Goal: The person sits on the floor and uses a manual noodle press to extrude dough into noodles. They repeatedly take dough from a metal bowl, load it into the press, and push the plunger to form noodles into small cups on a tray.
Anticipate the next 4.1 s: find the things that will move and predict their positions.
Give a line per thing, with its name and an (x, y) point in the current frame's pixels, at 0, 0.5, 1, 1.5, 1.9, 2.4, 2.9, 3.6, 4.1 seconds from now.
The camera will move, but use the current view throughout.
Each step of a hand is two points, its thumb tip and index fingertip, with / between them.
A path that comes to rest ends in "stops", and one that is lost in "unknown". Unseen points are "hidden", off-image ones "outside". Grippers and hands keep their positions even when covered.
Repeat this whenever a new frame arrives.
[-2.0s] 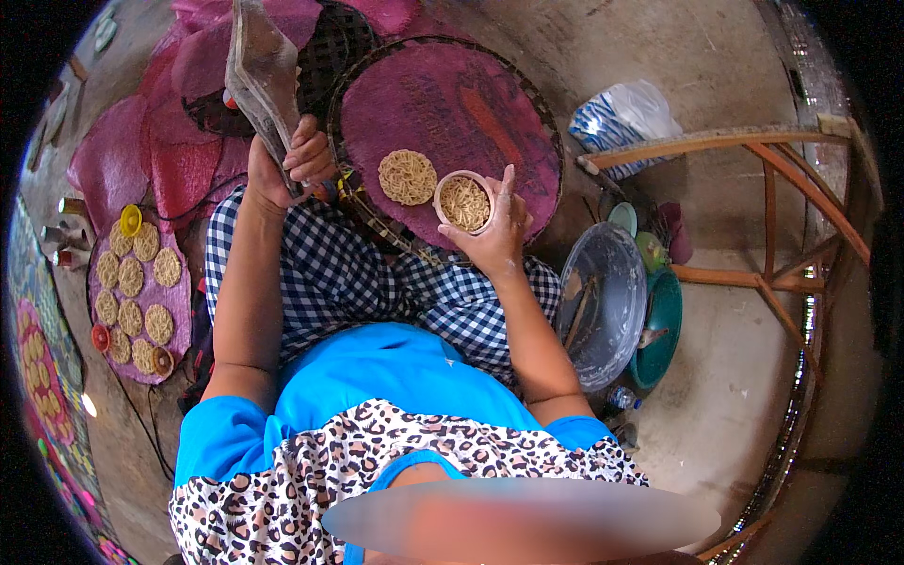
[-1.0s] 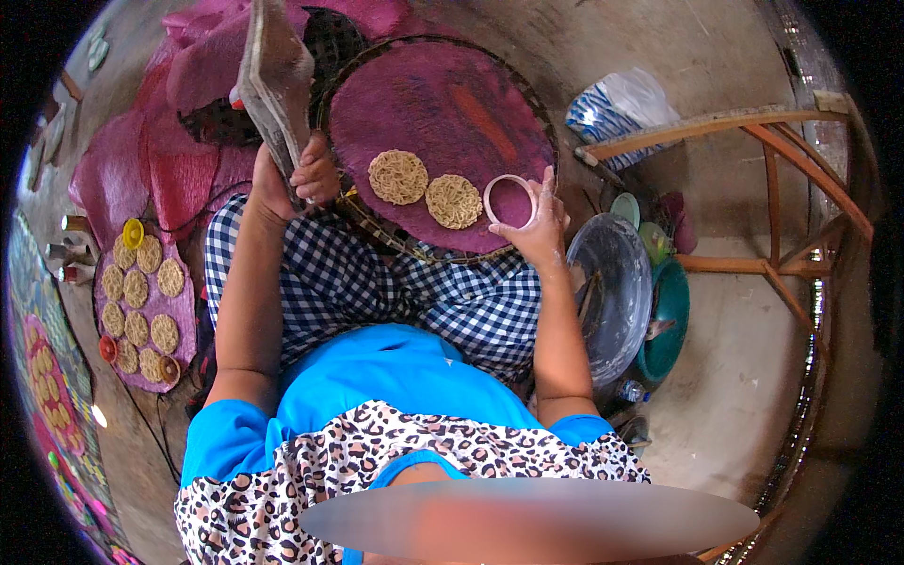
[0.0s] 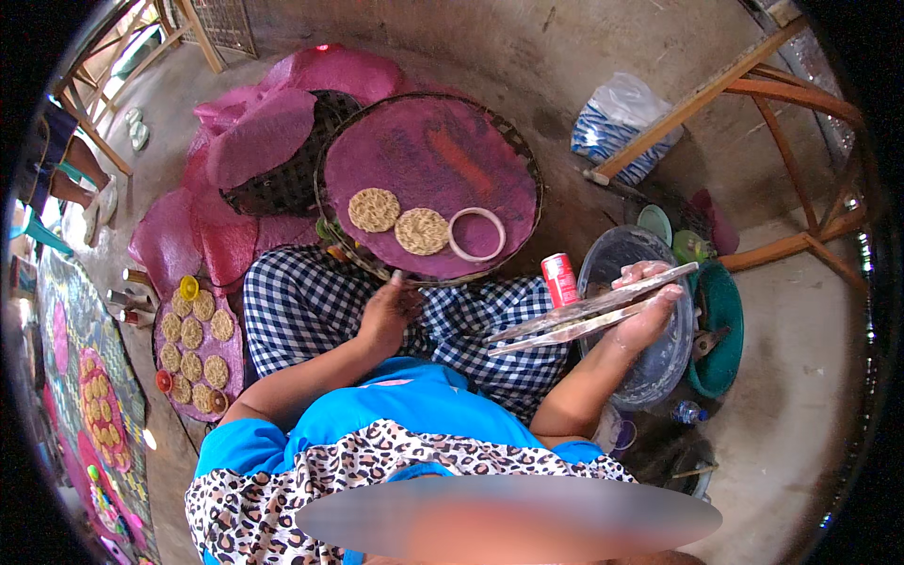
wooden press half with red can barrel: (576, 307) (553, 313) (495, 257) (475, 184) (481, 199) (439, 136) (448, 90) (406, 97) (394, 89)
wooden press plunger half: (588, 325) (565, 329) (517, 270) (500, 149) (510, 175) (557, 190) (483, 201) (489, 181) (483, 169)
left hand: (394, 274)/(413, 285) (323, 181)/(328, 170) (488, 280)/(503, 243) (474, 175)/(474, 148) (485, 194)/(491, 173) (449, 123)/(448, 117) (475, 94)/(491, 94) (454, 93)/(447, 82) (440, 87)/(435, 75)
right hand: (682, 293)/(650, 269) (627, 285)/(609, 266) (561, 176)/(537, 172) (497, 217)/(502, 197) (512, 222)/(511, 207) (578, 216)/(539, 222) (518, 205)/(481, 244) (469, 200)/(501, 176) (546, 184)/(545, 174)

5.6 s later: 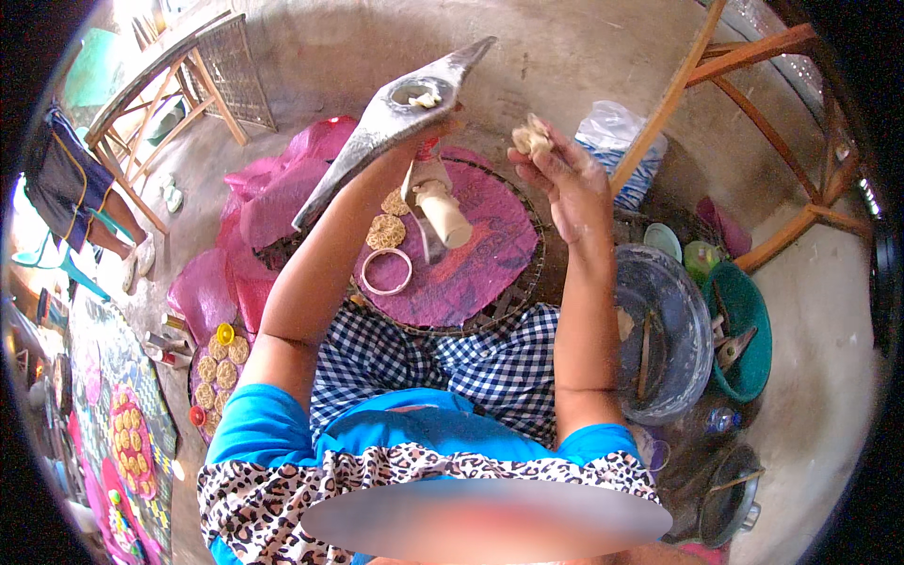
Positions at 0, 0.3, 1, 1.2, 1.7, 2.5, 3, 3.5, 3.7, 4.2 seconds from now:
wooden press half with red can barrel: (407, 110) (426, 147) (417, 175) (405, 184) (392, 166) (418, 225) (454, 244) (424, 262) (418, 260) (402, 259)
wooden press plunger half: (435, 202) (416, 237) (399, 269) (384, 271) (420, 296) (463, 248) (472, 257) (444, 249) (436, 246) (416, 245)
small dough scrap: (531, 138) (445, 112) (427, 166) (416, 172) hidden hidden hidden hidden hidden hidden
left hand: (454, 111)/(450, 96) (473, 146)/(473, 107) (435, 182)/(432, 144) (432, 192)/(434, 154) (399, 183)/(437, 171) (415, 260)/(421, 231) (437, 253)/(418, 209) (448, 284)/(450, 313) (435, 276)/(439, 297) (424, 274)/(429, 302)
right hand: (536, 153)/(532, 122) (444, 117)/(454, 92) (437, 203)/(433, 136) (406, 258)/(417, 174) (473, 226)/(441, 220) (451, 233)/(477, 184) (460, 186)/(462, 162) (403, 196)/(411, 202) (391, 200)/(403, 203) (368, 208)/(379, 209)

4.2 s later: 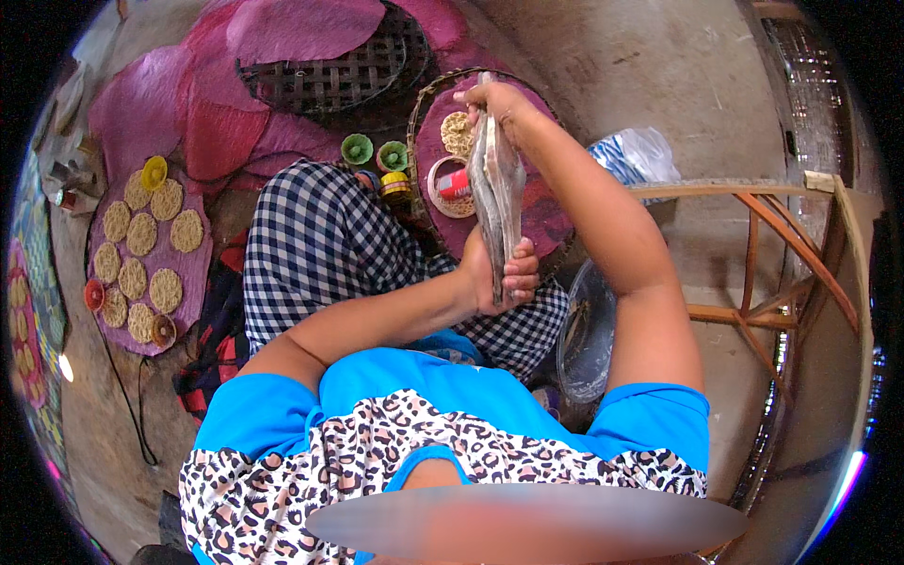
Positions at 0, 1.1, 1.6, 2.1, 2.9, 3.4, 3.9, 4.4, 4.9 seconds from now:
wooden press half with red can barrel: (480, 181) (497, 163) (580, 254) (580, 195) (543, 155) (557, 129) (561, 118) (567, 124) (568, 131)
wooden press plunger half: (507, 178) (530, 157) (592, 269) (594, 207) (608, 242) (567, 226) (548, 221) (547, 223) (544, 229)
left hand: (500, 212)/(510, 252) (515, 209)/(511, 262) (549, 256)/(540, 281) (568, 204)/(572, 186) (535, 160)/(542, 147) (586, 143)/(590, 149) (589, 145)/(588, 143) (591, 150)/(588, 148) (589, 157)/(588, 153)
right hand: (455, 95)/(469, 106) (525, 217)/(491, 210) (667, 236)/(629, 212) (608, 250)/(584, 228) (602, 269)/(578, 260) (569, 246)/(543, 256) (584, 268)/(586, 241) (567, 272)/(595, 239) (586, 295)/(613, 247)

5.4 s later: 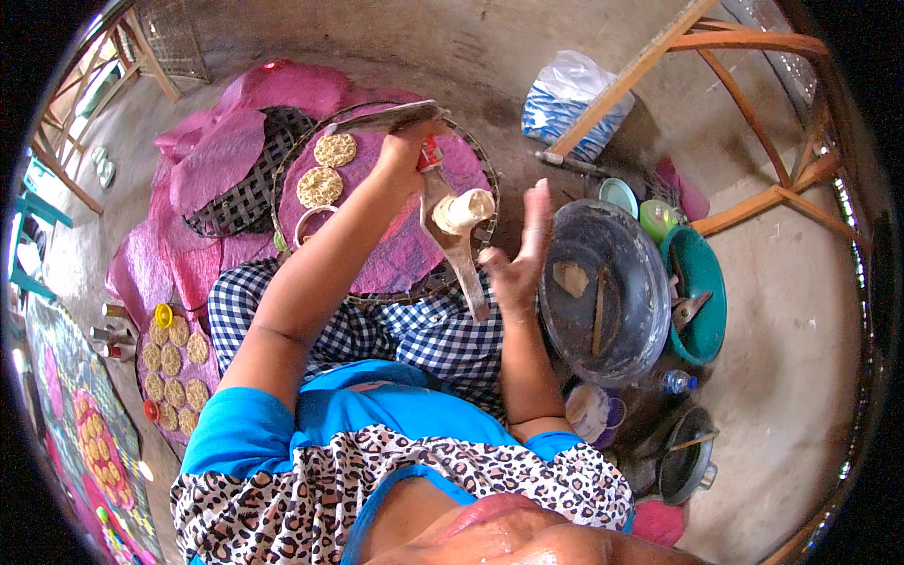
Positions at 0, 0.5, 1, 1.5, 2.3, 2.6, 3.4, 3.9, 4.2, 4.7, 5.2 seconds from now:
wooden press half with red can barrel: (403, 120) (398, 128) (503, 190) (493, 188) (483, 203) (482, 203) (485, 198) (478, 197) (482, 199) (463, 183) (412, 143)
wooden press plunger half: (451, 219) (478, 231) (558, 259) (549, 258) (543, 260) (544, 259) (548, 257) (544, 257) (547, 256) (533, 254) (516, 231)
large dough lump: (569, 278) (569, 278) (564, 274) (560, 277) (560, 272) (571, 269) (572, 271) (570, 257) (567, 280) (569, 259) (609, 248)
left hand: (442, 126)/(433, 121) (433, 120)/(445, 111) (552, 216)/(537, 193) (541, 222)/(532, 186) (535, 234)/(522, 209) (540, 235)/(525, 205) (537, 223)/(520, 197) (525, 219)/(510, 187) (524, 218)/(513, 182) (508, 192)/(507, 173) (427, 135)/(448, 124)
right hand: (488, 252)/(524, 190) (590, 271)/(601, 256) (552, 273)/(569, 258) (547, 282)/(546, 267) (539, 272)/(548, 265) (554, 259)/(568, 251) (553, 261)/(569, 253) (553, 260)/(566, 253) (534, 268)/(547, 258) (551, 258)/(563, 249) (478, 333)/(487, 309)

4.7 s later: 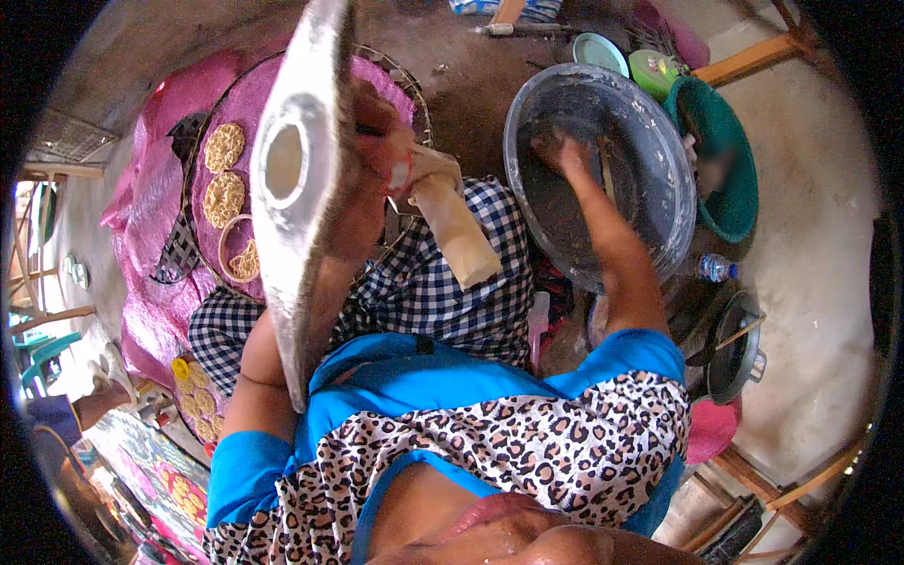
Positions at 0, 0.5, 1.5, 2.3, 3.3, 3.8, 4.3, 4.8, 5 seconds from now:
wooden press half with red can barrel: (297, 167) (175, 199) (339, 202) (339, 187) (337, 178) (348, 182) (328, 199) (334, 195) (294, 196)
wooden press plunger half: (445, 212) (389, 207) (472, 234) (475, 218) (470, 214) (476, 223) (458, 240) (454, 242) (433, 253)
large dough lump: (551, 147) (562, 178) (547, 144) (552, 150) (548, 160) (561, 158) (558, 169) stops
small dough ball: hidden hidden hidden hidden hidden (569, 140) (573, 140) (583, 122) (608, 115)
left hand: (360, 147)/(370, 105) (182, 177)/(210, 129) (445, 196)/(415, 197) (430, 182)/(415, 173) (429, 183)/(419, 153) (435, 184)/(428, 171) (414, 202)/(411, 184) (424, 191)/(421, 183) (370, 196)/(378, 153)
right hand: (535, 143)/(548, 128) (458, 273)/(460, 242) (542, 140)/(558, 120) (536, 150)/(543, 135) (535, 164)/(541, 150) (549, 138)/(560, 134) (554, 135)/(572, 124) (562, 120)/(572, 107) (584, 107)/(593, 100)

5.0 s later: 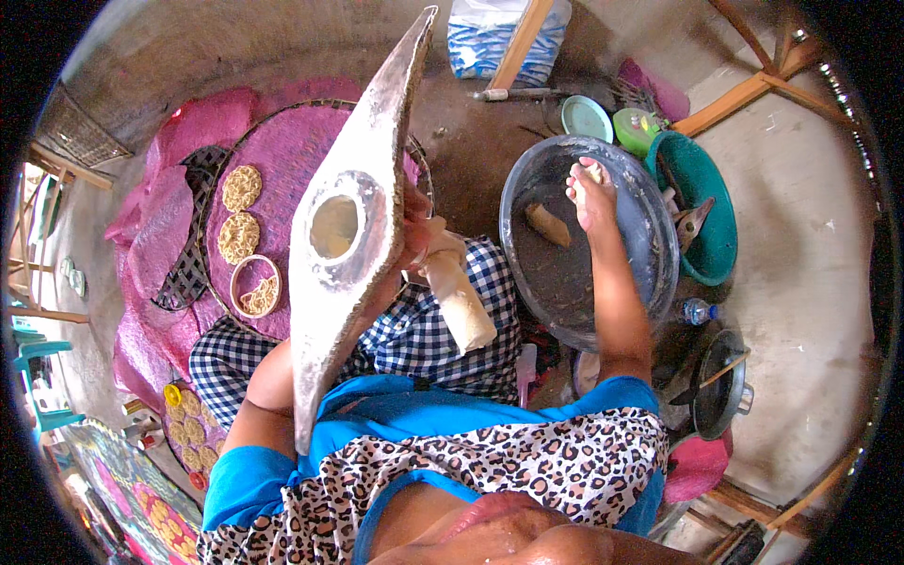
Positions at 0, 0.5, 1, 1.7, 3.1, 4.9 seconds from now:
wooden press half with red can barrel: (343, 229) (187, 288) (275, 250) (307, 257) (300, 239) (313, 255)
wooden press plunger half: (451, 282) (296, 352) (316, 348) (341, 349) (300, 327) (336, 331)
small dough ball: (592, 174) (532, 170) (437, 203) (288, 241) (304, 226) hidden
left hand: (407, 234)/(410, 202) (229, 288)/(235, 219) (296, 251)/(275, 212) (337, 248)/(312, 199) (317, 246)/(293, 203) (307, 282)/(308, 259)
right hand: (571, 168)/(580, 161) (508, 180)/(523, 146) (439, 167)/(428, 143) (295, 258)/(283, 201) (360, 339)/(311, 218) (264, 256)/(267, 141)

